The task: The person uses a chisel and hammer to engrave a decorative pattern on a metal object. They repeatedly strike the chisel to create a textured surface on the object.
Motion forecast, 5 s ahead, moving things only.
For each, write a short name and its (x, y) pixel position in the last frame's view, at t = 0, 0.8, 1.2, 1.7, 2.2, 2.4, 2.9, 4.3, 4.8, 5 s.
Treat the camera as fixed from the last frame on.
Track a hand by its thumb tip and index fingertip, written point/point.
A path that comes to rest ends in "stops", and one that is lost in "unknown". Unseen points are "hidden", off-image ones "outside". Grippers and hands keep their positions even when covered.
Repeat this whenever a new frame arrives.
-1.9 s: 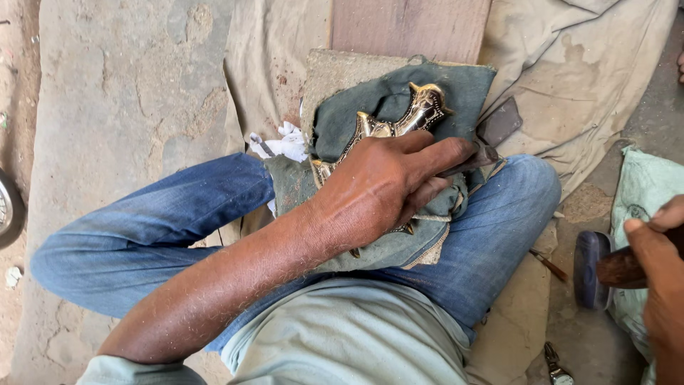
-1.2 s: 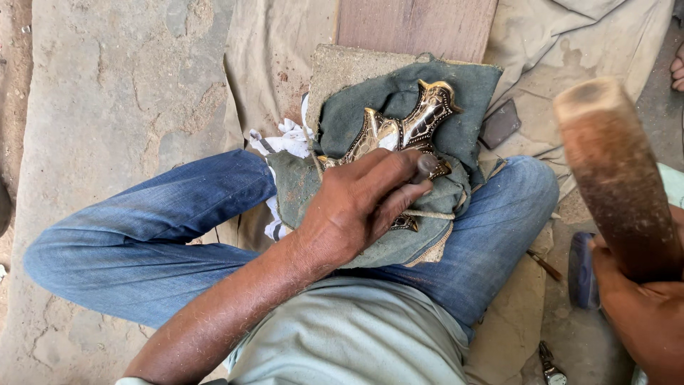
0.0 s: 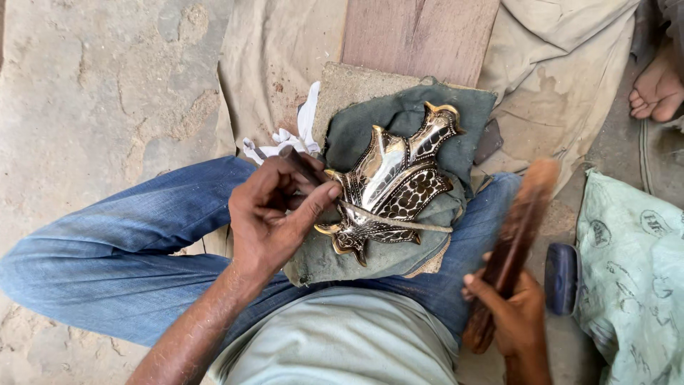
metal chisel: (308, 173) (441, 174) (459, 178) (463, 180) stops
wooden mallet stick: (511, 255) (591, 291) (618, 296) (623, 284) (607, 282) (608, 280) (600, 207) (574, 208) (570, 217) (642, 246)
left hand: (333, 190)/(318, 176) (429, 198)/(447, 152) (442, 201)/(471, 162) (440, 202)/(467, 166) (439, 200)/(473, 166) (442, 201)/(472, 163) (433, 205)/(462, 171) (440, 200)/(463, 165) stops
right hand: (471, 281)/(484, 260) (519, 299)/(565, 263) (572, 285)/(607, 259) (550, 304)/(573, 295) (549, 272)/(568, 271) (549, 272)/(567, 261) (552, 284)/(568, 269) (560, 281)/(582, 274) (571, 291)/(585, 279) (563, 287)/(583, 286)

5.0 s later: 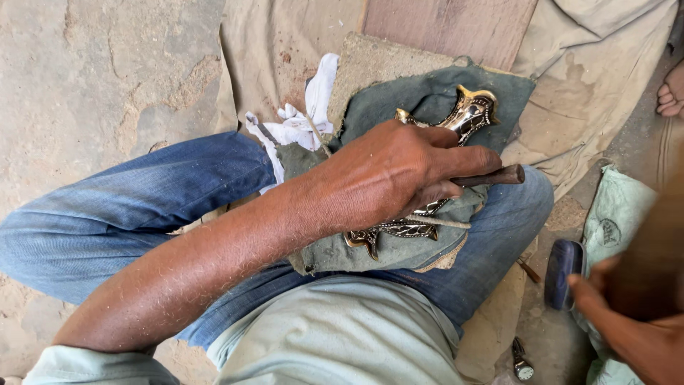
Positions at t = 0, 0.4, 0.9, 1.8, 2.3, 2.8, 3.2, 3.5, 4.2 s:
wooden mallet stick: (654, 251) (641, 298) (654, 229) (658, 272) (655, 270) (651, 258) (641, 261) (587, 233) (641, 276)
left hand: (463, 197)/(496, 161) (467, 195)/(493, 154) (464, 197)/(499, 165) (467, 189)/(502, 147) (477, 187)/(516, 145) (460, 203)/(491, 162) (461, 203)/(502, 166) (462, 207)/(503, 169) (465, 201)/(504, 166)
right hand: (566, 286)/(587, 286) (575, 280)/(592, 293) (584, 283)/(598, 280) (605, 264)/(638, 231) (596, 277)/(620, 244) (588, 276)/(601, 277) (580, 293)/(585, 270) (578, 286)/(596, 261) (584, 268)/(627, 247)

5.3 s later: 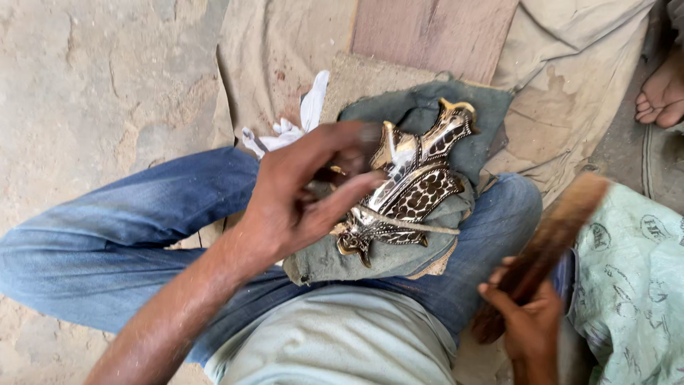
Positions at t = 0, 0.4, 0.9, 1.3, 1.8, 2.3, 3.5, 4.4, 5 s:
metal chisel: (347, 155) (330, 195) (342, 210) (353, 218) (344, 216) (359, 192) (496, 217) (496, 217) (458, 174)
wooden mallet stick: (543, 255) (504, 250) (511, 253) (513, 253) (512, 258) (507, 256) (587, 275) (557, 286) (633, 293)
engraved black and gold metal ornament: (406, 184) (403, 181) (408, 180) (409, 181) (400, 184) (376, 204) stops
thin rope loop: (395, 222) (395, 222) (386, 239) (392, 246) (379, 234) stops
left hand: (376, 188)/(369, 140) (369, 260)/(360, 198) (376, 254)/(368, 230) (363, 257)/(385, 238) (355, 249)/(372, 231) (364, 208)/(372, 181) (457, 216)/(505, 204) (478, 220)/(525, 205) (438, 201)/(472, 159)
right hand: (484, 287)/(505, 260) (466, 271)/(484, 248) (471, 271)/(489, 248) (473, 271)/(490, 250) (471, 277)/(489, 254) (467, 275)/(485, 254) (547, 329)/(575, 306) (512, 321)/(530, 306) (563, 306)/(599, 282)

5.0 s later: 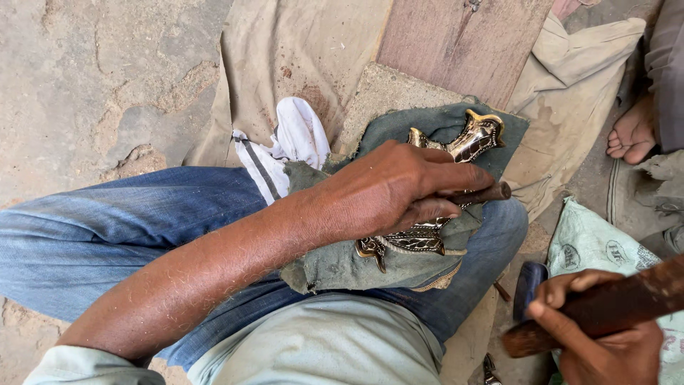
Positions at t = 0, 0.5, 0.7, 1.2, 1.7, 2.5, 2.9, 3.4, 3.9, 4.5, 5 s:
metal chisel: (481, 195) (487, 204) (488, 203) (489, 200) (489, 198) (444, 138) (447, 150) (464, 170) (465, 167) (458, 163) (453, 162)
wooden mallet stick: (604, 308) (585, 237) (579, 244) (623, 268) (563, 228) (565, 223) (652, 222) (642, 122) (630, 159) (590, 168) (670, 138)
left hand: (458, 218)/(496, 182) (459, 220)/(500, 194) (460, 221)/(506, 189) (463, 223)/(506, 186) (457, 222)/(499, 185) (436, 176)/(453, 121) (439, 183)/(453, 140) (446, 196)/(460, 156) (452, 195)/(471, 148) (450, 194)/(465, 142) (442, 195)/(458, 148)
right hand: (542, 317)/(576, 297) (577, 295)/(595, 267) (579, 285)/(601, 256) (566, 277)/(585, 261) (557, 280)/(567, 257) (521, 272)/(535, 247) (587, 256)/(610, 239) (623, 221)/(636, 213) (631, 228)/(638, 206) (642, 234)/(639, 191) (640, 238)/(632, 201)

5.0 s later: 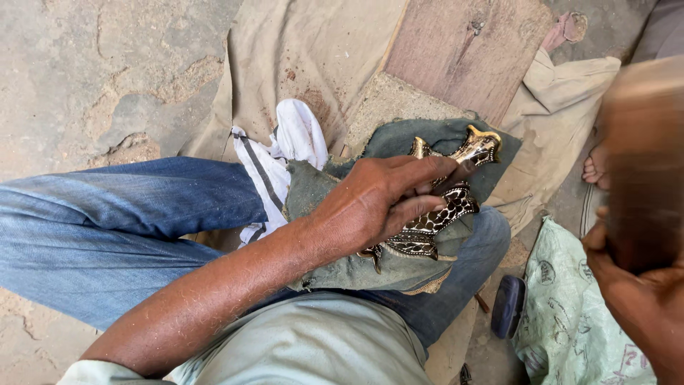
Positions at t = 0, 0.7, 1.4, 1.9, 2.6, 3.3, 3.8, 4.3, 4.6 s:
metal chisel: (452, 178) (445, 183) (436, 193) (433, 196) (433, 198) (427, 203) (423, 201) (416, 202) (415, 215)
wooden mallet stick: (643, 171) (576, 204) (536, 208) (622, 190) (593, 202) (536, 216) (577, 202) (637, 217) (520, 224)
left hand: (441, 207)/(458, 164) (434, 214)/(446, 178) (431, 220)/(441, 184) (425, 222)/(433, 187) (424, 225)/(434, 188) (423, 229)/(430, 196) (418, 230)/(426, 196) (412, 230)/(416, 196) (406, 234)/(416, 207)
right hand: (615, 260)/(609, 226) (593, 259)/(595, 230) (588, 262)/(593, 229) (603, 282)/(596, 238) (590, 264)/(592, 228) (598, 272)/(593, 232) (575, 253)/(595, 236) (569, 261)/(575, 254) (582, 289)/(589, 249)

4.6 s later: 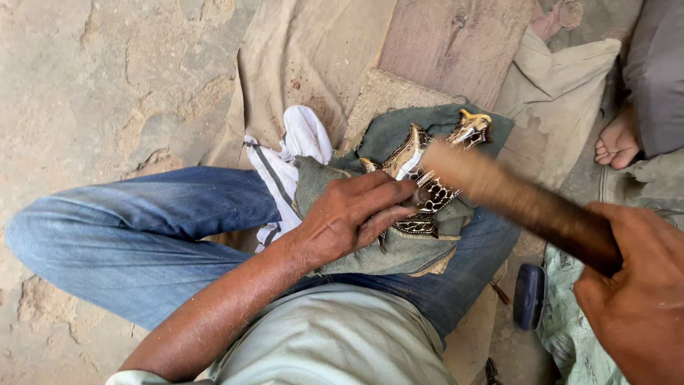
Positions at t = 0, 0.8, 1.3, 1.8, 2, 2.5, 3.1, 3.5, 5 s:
metal chisel: (415, 197) (378, 190) (389, 235) (415, 256) (416, 255) (422, 252) (448, 113) (465, 97) (470, 98)
wooden mallet stick: (524, 203) (475, 266) (473, 259) (472, 258) (471, 258) (478, 261) (526, 244) (599, 207) (562, 128)
engraved black and gold metal ornament: (430, 190) (430, 190) (427, 171) (426, 181) stops
left hand: (408, 215)/(414, 189) (393, 219)/(382, 203) (404, 257)/(405, 230) (419, 281)/(416, 261) (419, 279)/(416, 259) (424, 279)/(417, 259) (442, 144)/(453, 117) (455, 134)/(471, 92) (455, 128)/(467, 93)
right hand: (593, 261)/(594, 220) (442, 288)/(457, 264) (443, 281)/(452, 257) (442, 279)/(451, 255) (442, 279)/(451, 255) (446, 281)/(458, 258) (496, 276)/(509, 253) (522, 245)/(537, 218) (556, 196)/(583, 154)

